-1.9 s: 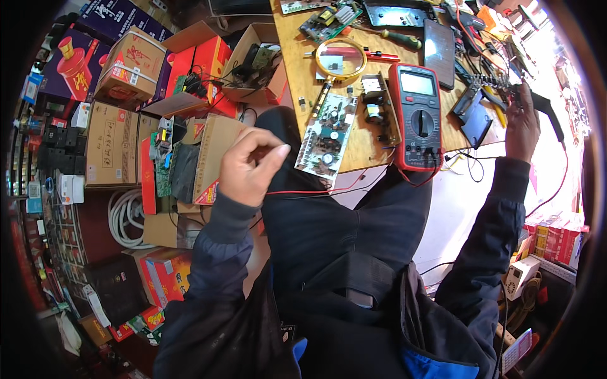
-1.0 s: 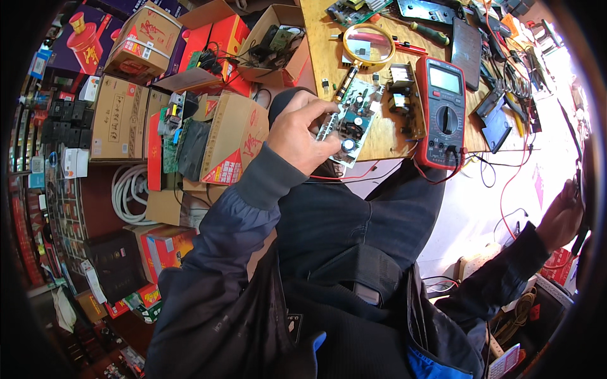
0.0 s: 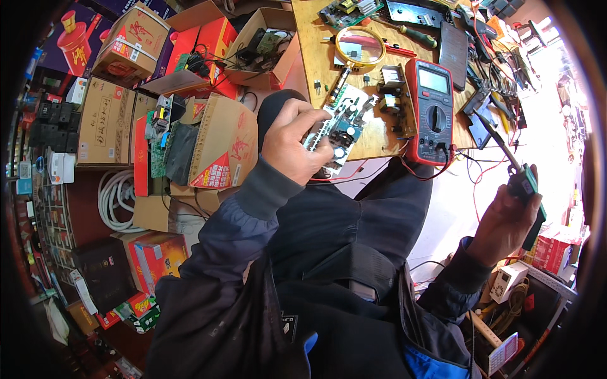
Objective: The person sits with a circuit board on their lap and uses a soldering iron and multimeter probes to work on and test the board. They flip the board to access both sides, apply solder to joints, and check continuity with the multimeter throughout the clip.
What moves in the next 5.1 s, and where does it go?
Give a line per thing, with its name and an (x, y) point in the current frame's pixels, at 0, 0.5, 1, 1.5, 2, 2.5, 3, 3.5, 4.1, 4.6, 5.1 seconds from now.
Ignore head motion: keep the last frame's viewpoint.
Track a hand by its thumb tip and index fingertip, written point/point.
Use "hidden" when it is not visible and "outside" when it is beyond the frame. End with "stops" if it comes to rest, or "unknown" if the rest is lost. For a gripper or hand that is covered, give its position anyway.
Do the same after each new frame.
white circuit board with green underside: (341, 126) (339, 131) (339, 131) (339, 131) (339, 131) (339, 131) (339, 131) (339, 131) (338, 130) (336, 129) (336, 138)
green soldering gun: (525, 184) (528, 187) (526, 184) (522, 180) (521, 183) (519, 174) (521, 174) (513, 198) (490, 202) (462, 163) (394, 95)
grey multimeter probe with red lead: hidden (248, 179) (254, 187) (233, 116) (306, 76) (332, 77) (342, 75) (342, 71) (333, 69) (330, 68) (312, 79)
left hand: (322, 139)/(328, 115) (246, 175)/(250, 159) (258, 200)/(255, 193) (228, 111)/(250, 114) (322, 82)/(323, 95) (337, 97)/(334, 101) (348, 94)/(333, 97) (345, 93)/(337, 89) (340, 90)/(333, 94) (338, 93)/(331, 98) (327, 100)/(325, 105)
right hand: (535, 202)/(530, 168) (540, 204)/(532, 172) (539, 200)/(532, 166) (535, 196)/(527, 161) (534, 197)/(524, 166) (534, 186)/(523, 157) (537, 186)/(526, 159) (528, 220)/(524, 188) (509, 231)/(512, 189) (479, 199)/(475, 154) (406, 121)/(406, 86)

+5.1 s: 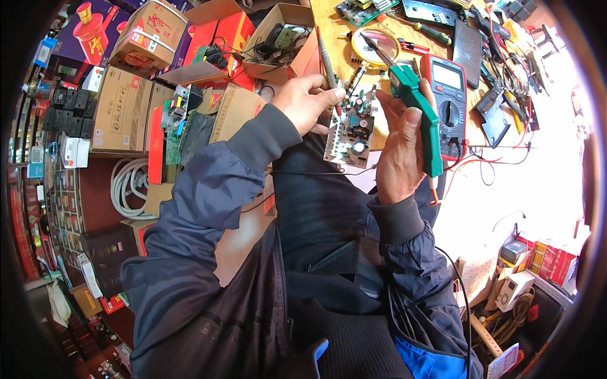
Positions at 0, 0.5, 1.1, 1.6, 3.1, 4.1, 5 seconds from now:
green soldering gun: (408, 87) (409, 93) (459, 113) (465, 120) (454, 142) (400, 185) (395, 126)
grey multimeter probe with red lead: (328, 71) (319, 78) (330, 77) (341, 60) (304, 109) (302, 110) (293, 120)
left hand: (343, 92)/(340, 97) (338, 99)/(339, 103) (344, 114)/(332, 105) (354, 83)/(345, 83) (332, 135)/(313, 135) (325, 131)/(308, 131) (317, 147)/(298, 145)
right hand: (419, 112)/(419, 79) (423, 120)/(420, 86) (477, 158)/(474, 112) (484, 164)/(480, 119) (464, 216)/(455, 153) (375, 221)/(387, 206) (372, 168)/(380, 146)

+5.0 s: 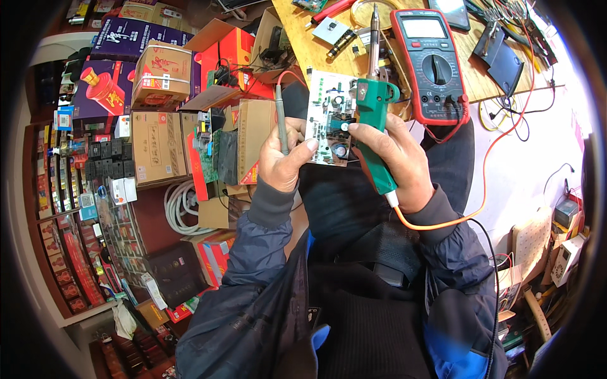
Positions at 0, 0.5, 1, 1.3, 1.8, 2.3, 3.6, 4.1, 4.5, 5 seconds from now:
white circuit board with green underside: (331, 117) (321, 127) (324, 127) (322, 126) (318, 133) (318, 133) (323, 130) (344, 115) stops
green soldering gun: (373, 103) (365, 94) (375, 99) (380, 99) (377, 96) (374, 98) (369, 97) (399, 131) (329, 148) (277, 137)
grey multimeter probe with red lead: (282, 125) (279, 126) (276, 128) (280, 122) (281, 115) (283, 116) (293, 122) (291, 112) (260, 150) (242, 158)
left hand: (311, 144)/(294, 145) (310, 141)/(293, 148) (308, 148)/(292, 150) (310, 144)/(295, 147) (310, 134)/(310, 127) (309, 136)/(312, 125) (318, 142)/(321, 134) (318, 122)/(316, 122) (278, 154)/(291, 158) (275, 165)/(263, 181)
right hand: (365, 153)/(356, 130) (358, 149)/(346, 120) (360, 150)/(351, 126) (352, 151)/(354, 126) (353, 145)/(356, 119) (350, 144)/(350, 123) (356, 142)/(350, 122) (369, 198)/(378, 162) (327, 210)/(313, 182) (310, 179)/(272, 149)

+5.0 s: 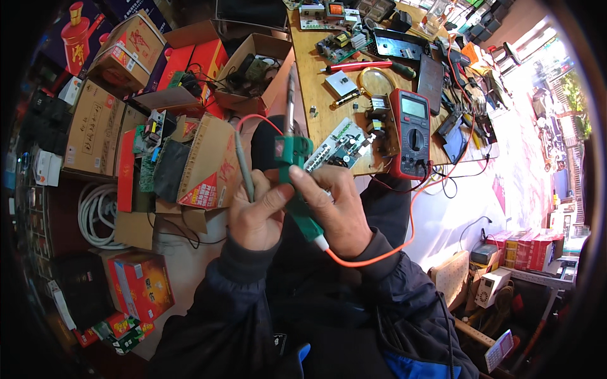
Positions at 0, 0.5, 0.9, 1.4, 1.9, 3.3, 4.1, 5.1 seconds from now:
green soldering gun: (292, 159) (279, 144) (288, 162) (286, 155) (293, 155) stops
grey multimeter probe with red lead: (245, 171) (237, 156) (250, 166) (249, 162) (254, 163) stops
gold-rimmed magnifying glass: (377, 83) (377, 83) (375, 83) (406, 62) (423, 57) (347, 173) (345, 168) (347, 159)
left hand: (284, 186)/(262, 200) (275, 170)/(257, 180) (281, 184)/(271, 187) (278, 179)/(276, 172) (287, 178)/(269, 189) (278, 178)/(272, 184) (280, 175)/(283, 167) (292, 180)/(266, 188)
right hand: (304, 207)/(296, 169) (396, 175)/(391, 169) (339, 109)/(336, 104) (411, 71)/(409, 60) (465, 79)/(462, 67) (394, 209)/(391, 180) (393, 211)/(392, 185) (401, 203)/(399, 176)

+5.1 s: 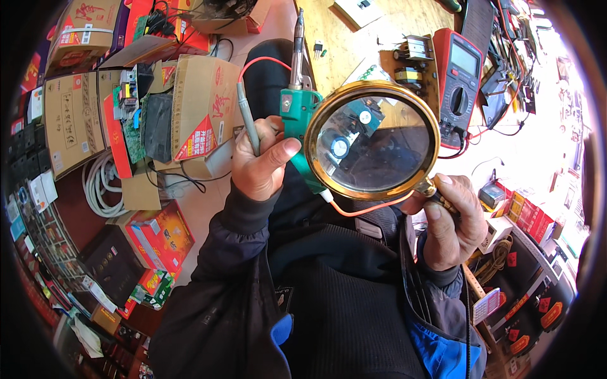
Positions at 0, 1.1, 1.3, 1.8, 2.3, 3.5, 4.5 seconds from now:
green soldering gun: (298, 112) (297, 120) (297, 123) (297, 124) (296, 133) (468, 208) (502, 209)
grey multimeter probe with red lead: (249, 123) (248, 127) (248, 128) (248, 131) (244, 142) (262, 173) (363, 40)
gold-rimmed magnifying glass: (371, 141) (488, 26) outside outside outside stops
left hand: (295, 146)/(264, 156) (294, 147)/(266, 156) (293, 152)/(267, 159) (291, 153)/(266, 160) (292, 165)/(266, 173) (257, 177)/(289, 198) (373, 68)/(361, 72)
right hand: (430, 207)/(435, 175) (505, 120)/(512, 95) (491, 39)/(488, 27) (463, 2)/outside (475, 13)/outside (428, 247)/(455, 238) (513, 252)/(518, 215)

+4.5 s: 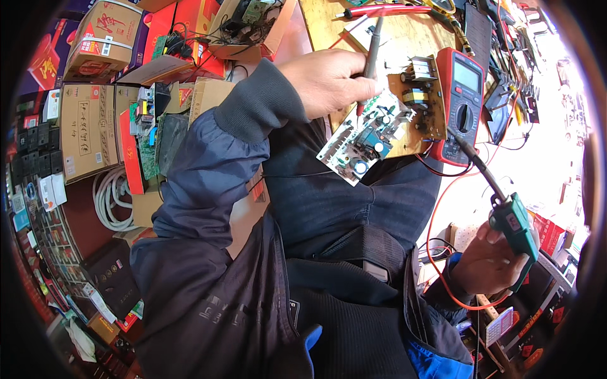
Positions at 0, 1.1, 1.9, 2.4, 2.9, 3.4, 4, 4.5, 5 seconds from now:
white circuit board with green underside: (368, 135) (368, 135) (368, 137) (367, 133) (367, 136) (364, 136) (366, 134) (363, 130) (333, 110)
green soldering gun: (512, 220) (500, 212) (502, 212) (490, 206) (474, 192) (472, 189) (475, 186) (490, 180) (494, 187)
grey multimeter probe with red lead: (371, 64) (389, 78) (376, 78) (367, 75) (358, 77) (350, 82) (349, 78) (342, 69) (266, 68)
left hand: (381, 91)/(370, 96) (379, 107)/(371, 94) (371, 109)/(365, 96) (365, 108)/(363, 92) (365, 113)/(354, 103) (358, 120)/(348, 108) (357, 117)/(347, 107) (352, 112)/(344, 101) (285, 93)/(306, 89)
right hand: (525, 261)/(528, 223) (517, 256)/(518, 213) (519, 250)/(516, 214) (510, 241)/(509, 204) (498, 223)/(491, 190) (498, 220)/(489, 189) (500, 219)/(491, 189) (511, 215)/(502, 185) (518, 228)/(509, 191)

